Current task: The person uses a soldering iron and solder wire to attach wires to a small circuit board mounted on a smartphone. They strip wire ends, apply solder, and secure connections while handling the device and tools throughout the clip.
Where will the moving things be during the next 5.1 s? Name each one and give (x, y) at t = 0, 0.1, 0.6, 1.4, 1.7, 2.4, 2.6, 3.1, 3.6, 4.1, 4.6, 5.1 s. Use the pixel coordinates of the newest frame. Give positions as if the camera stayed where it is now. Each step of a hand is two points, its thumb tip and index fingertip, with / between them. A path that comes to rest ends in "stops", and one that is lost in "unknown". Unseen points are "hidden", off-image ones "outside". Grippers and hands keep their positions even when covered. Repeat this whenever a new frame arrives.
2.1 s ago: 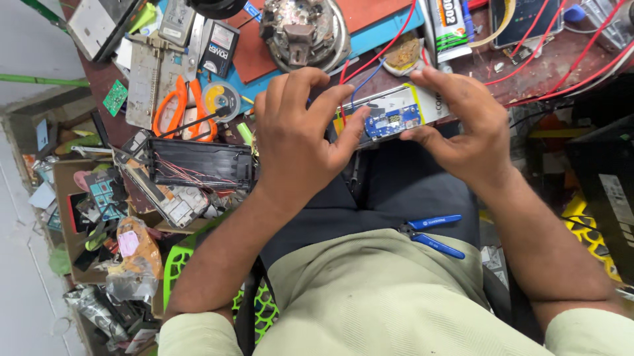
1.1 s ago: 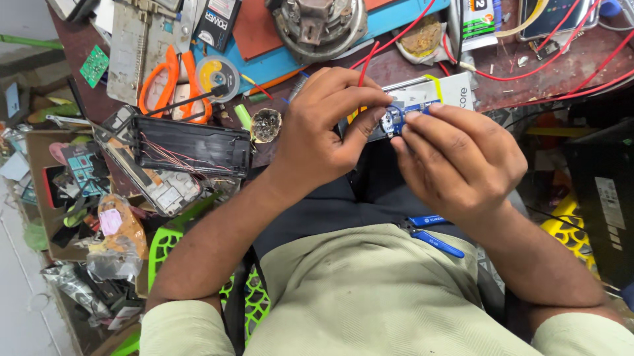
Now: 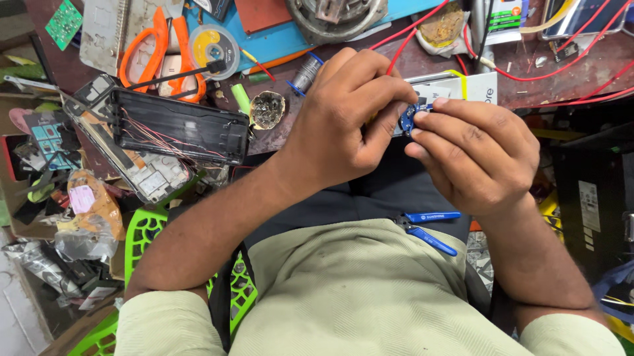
white phone-sized device with blue circuit board: (428, 107) (430, 107) (436, 113) (444, 122) (437, 118) (442, 122) stops
blue-handled wire cutters: (424, 226) (424, 226) (424, 226) (414, 165) (411, 158) (420, 149) (611, 117) (409, 156) (398, 157) (411, 159) (414, 155) (415, 148)
short blue wire: (416, 105) (420, 103) (420, 103) (417, 104) (412, 106) (410, 102) (411, 99) (400, 110) (395, 116) (398, 114) stops
left hand: (401, 108)/(405, 97) (403, 110)/(405, 97) (399, 97)/(393, 94) (400, 109)/(391, 99) (405, 111)/(392, 104) (401, 108)/(391, 102) (398, 102)/(392, 96) (393, 116)/(385, 104) (394, 122)/(383, 114) (394, 126)/(393, 113) (419, 146)/(383, 119) (419, 151)/(375, 130)
right hand: (403, 134)/(418, 128) (403, 134)/(420, 128) (434, 231)/(449, 203) (434, 160)/(391, 154) (429, 150)/(394, 158) (442, 146)/(404, 150) outside/(568, 89) (418, 169)/(391, 144) (393, 166)/(391, 142) (387, 159)/(429, 130) (398, 158)/(435, 121) (405, 156)/(433, 114)

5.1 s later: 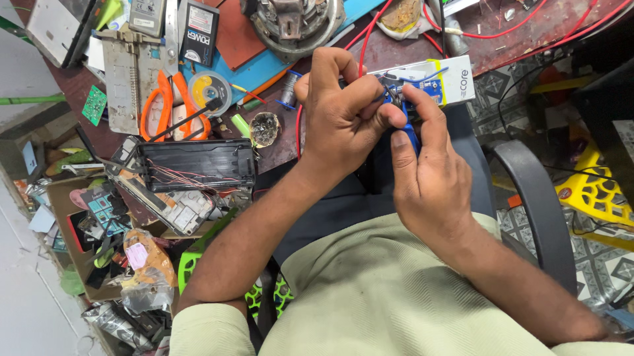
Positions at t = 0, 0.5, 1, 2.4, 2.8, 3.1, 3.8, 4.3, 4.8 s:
blue-handled wire cutters: (404, 121) (405, 121) (442, 144) (423, 126) (430, 121) (439, 117) (529, 100) (449, 129) (440, 132)
short blue wire: (385, 92) (387, 92) (391, 81) (404, 104) (406, 93) (399, 101) (388, 117) (408, 97) (411, 99)
left hand: (410, 123)/(367, 117) (410, 124)/(382, 102) (382, 89)/(370, 78) (392, 113)/(391, 99) (404, 109)/(396, 90) (432, 119)/(377, 113) (433, 111)/(370, 118) (406, 106)/(399, 91) (413, 107)/(403, 94)
right hand: (399, 132)/(414, 87) (401, 135)/(413, 89) (432, 160)/(443, 115) (424, 141)/(414, 97) (424, 135)/(419, 84) (426, 129)/(414, 72) (493, 118)/(586, 65) (430, 140)/(436, 84) (420, 137)/(414, 82)

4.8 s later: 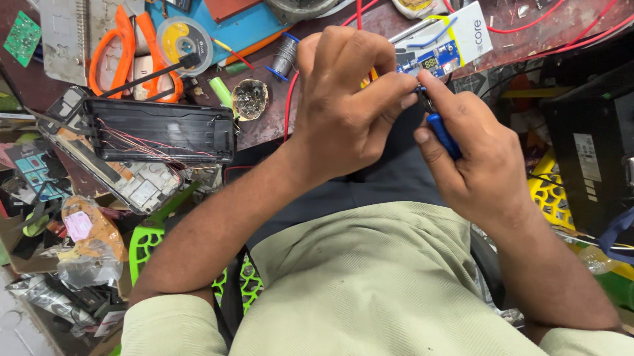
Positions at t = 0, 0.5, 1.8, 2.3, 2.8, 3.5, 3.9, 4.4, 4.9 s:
blue-handled wire cutters: (440, 129) (478, 115) (507, 87) (499, 83) (470, 57) (473, 72) (469, 73) stops
short red wire: (360, 16) (360, 16) (405, 22) (428, 52) (429, 55) (425, 24) (422, 29) (425, 28) (430, 28)
short blue wire: (418, 89) (387, 114) (386, 81) hidden hidden hidden hidden hidden hidden
left hand: (420, 98)/(411, 83) (435, 100)/(388, 105) (386, 54)/(384, 36) (389, 66)/(410, 50) (400, 64)/(412, 56) (419, 39)/(411, 31) (417, 39)/(410, 31) (416, 35)/(416, 27) (416, 37)/(417, 28)
right hand: (417, 130)/(423, 71) (436, 115)/(524, 74) (479, 95)/(513, 53) (467, 85)/(495, 49) (446, 58)/(461, 23) (443, 87)/(452, 21) (437, 80)/(445, 17) (430, 74)/(438, 13) (435, 80)/(437, 21)

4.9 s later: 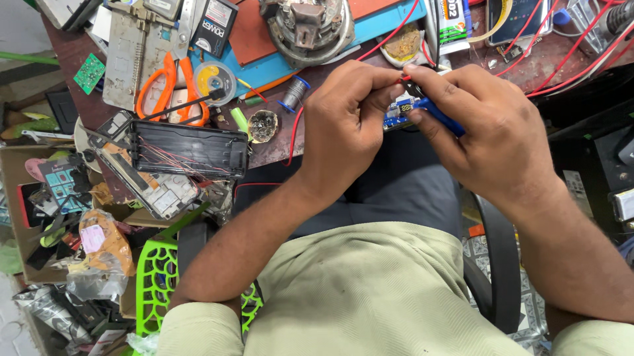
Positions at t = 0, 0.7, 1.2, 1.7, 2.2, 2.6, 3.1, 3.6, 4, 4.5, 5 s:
blue-handled wire cutters: (436, 112) (439, 110) (435, 126) (491, 116) (462, 101) (459, 104) (459, 103) (459, 102) (451, 109) (491, 97) (480, 28)
short red wire: (404, 78) (399, 85) (411, 96) (407, 90) (399, 102) (390, 85) (392, 91) (398, 96) (384, 92) (363, 56) (363, 56)
left hand: (397, 84)/(397, 77) (429, 110)/(396, 89) (417, 112)/(390, 113) (430, 111)/(392, 104) (383, 119)/(378, 103) (374, 93)/(363, 91) (383, 104)/(368, 93) (376, 117)/(383, 97) (386, 124)/(378, 95) (355, 105)/(338, 78) (363, 113)/(360, 106)
right hand: (414, 117)/(412, 72) (421, 113)/(414, 66) (414, 134)/(491, 69) (465, 130)/(508, 76) (423, 125)/(452, 58) (420, 121)/(450, 63) (422, 121)/(452, 63) (423, 118)/(450, 62) (407, 122)/(444, 67) (445, 112)/(492, 57) (462, 40)/(490, 5)

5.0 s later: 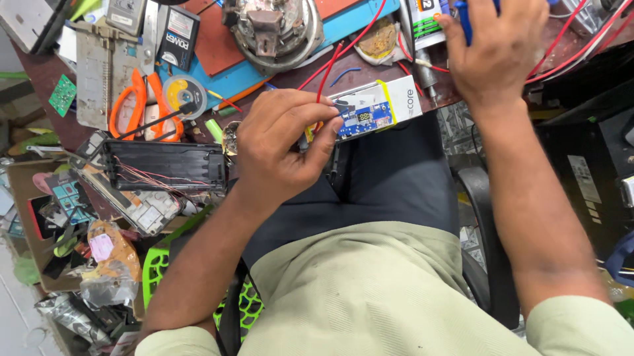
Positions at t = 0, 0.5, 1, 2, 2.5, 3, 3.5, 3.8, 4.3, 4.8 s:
blue-handled wire cutters: (466, 15) (484, 6) stops
round yellow tin of flux: (378, 41) (378, 41) (378, 41) (378, 41) (381, 42) (384, 41) (457, 3) (419, 75) (387, 109) (381, 114)
short blue wire: hidden (346, 99) (351, 101) (346, 109) (344, 114) (350, 110) (348, 104) (348, 104) (356, 106) (359, 108)
left hand: (336, 119)/(330, 113) (336, 105)/(335, 98) (338, 101)/(337, 90) (344, 102)/(335, 92) (333, 109)/(328, 102) (340, 105)/(332, 101) (348, 111)/(337, 100) (345, 107)/(336, 99) (352, 110)/(341, 100) (351, 111)/(344, 102)
right hand: (447, 28)/outside (455, 44)/(457, 29) (388, 109)/(363, 102) (469, 63)/(465, 42) (396, 61)/(407, 40) (387, 66)/(408, 33) outside (433, 86)/(444, 29) (396, 121)/(407, 74) (394, 131)/(404, 82)

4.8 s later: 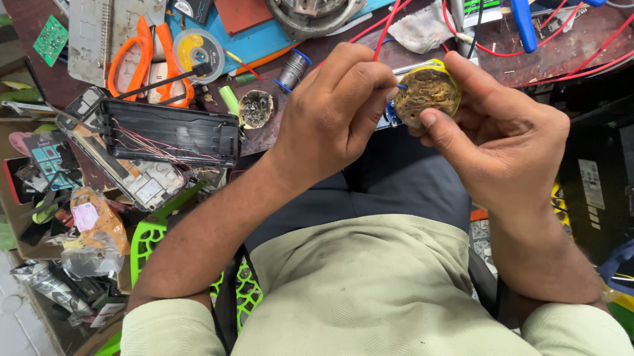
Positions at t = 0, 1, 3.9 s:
round yellow tin of flux: (427, 96) (478, 49) (419, 1)
short red wire: (385, 32) (393, 20) (398, 20)
left hand: (390, 90)/(386, 78) (385, 48)/(378, 32) (401, 84)/(397, 56)
right hand: (432, 117)/(451, 63) (482, 62)/outside unknown

